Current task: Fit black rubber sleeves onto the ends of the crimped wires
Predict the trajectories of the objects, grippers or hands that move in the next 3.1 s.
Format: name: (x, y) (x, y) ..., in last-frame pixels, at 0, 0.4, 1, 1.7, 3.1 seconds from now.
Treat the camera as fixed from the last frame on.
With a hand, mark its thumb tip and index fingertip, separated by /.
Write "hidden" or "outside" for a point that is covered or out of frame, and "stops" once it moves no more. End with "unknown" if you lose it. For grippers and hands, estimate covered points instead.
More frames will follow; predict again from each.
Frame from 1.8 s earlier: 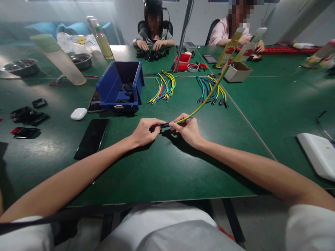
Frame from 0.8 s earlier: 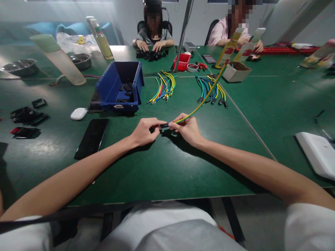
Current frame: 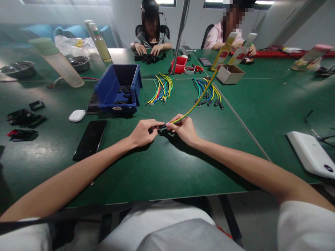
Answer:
yellow-green crimped wire: (200, 98) (196, 101) (194, 99) (198, 77) (209, 86)
black rubber sleeve: (162, 127) (164, 128) (166, 127) (177, 114) hidden
right hand: (165, 124)/(171, 124) (167, 123)/(174, 115) (168, 123)/(179, 106) (179, 109)/(186, 93) (205, 99)/(207, 99)

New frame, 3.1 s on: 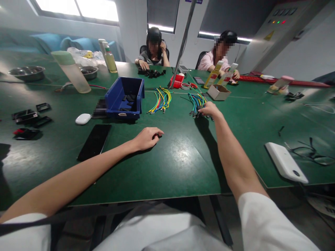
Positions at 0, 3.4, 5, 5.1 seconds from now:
left hand: (156, 137)/(164, 136) (156, 137)/(164, 136) (131, 110)/(136, 109) (131, 111)/(136, 110)

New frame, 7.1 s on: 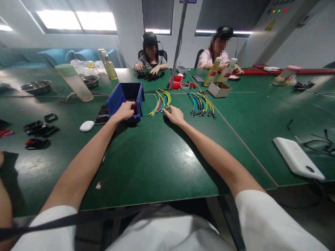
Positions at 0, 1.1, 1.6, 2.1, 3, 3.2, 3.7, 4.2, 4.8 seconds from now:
right hand: (165, 111)/(166, 110) (157, 109)/(162, 108) (158, 109)/(159, 110) unknown

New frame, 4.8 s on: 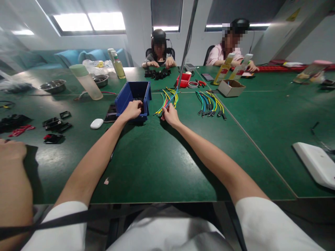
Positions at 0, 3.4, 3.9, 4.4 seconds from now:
blue crimped wire: (172, 99) (163, 107) stops

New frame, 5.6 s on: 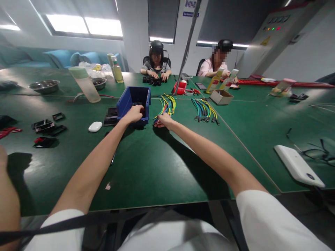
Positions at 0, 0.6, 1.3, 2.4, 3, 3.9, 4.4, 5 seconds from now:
blue crimped wire: (164, 110) (177, 118) (191, 119) (192, 116) (190, 119) (191, 124) stops
black rubber sleeve: hidden hidden hidden (148, 114) (158, 129) (161, 140) stops
left hand: (140, 116)/(145, 113) (140, 115)/(145, 113) (140, 114)/(143, 113) (151, 117)/(151, 112) (161, 132)/(161, 128) (163, 141)/(164, 139) stops
right hand: (157, 117)/(157, 119) (166, 128)/(170, 124) (173, 130)/(174, 130) (173, 131)/(173, 128) (172, 131)/(173, 129) (172, 133)/(178, 130) (171, 133)/(177, 130) (169, 134)/(174, 133)

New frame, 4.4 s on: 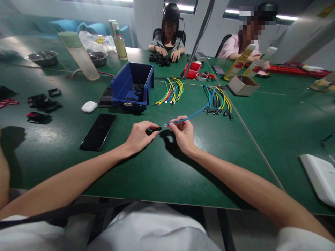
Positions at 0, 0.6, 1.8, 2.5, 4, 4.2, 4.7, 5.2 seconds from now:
right hand: (169, 123)/(177, 121) (166, 125)/(173, 123) (165, 127)/(172, 124) (164, 127)/(172, 124) (163, 130)/(168, 126) (162, 130)/(168, 127) stops

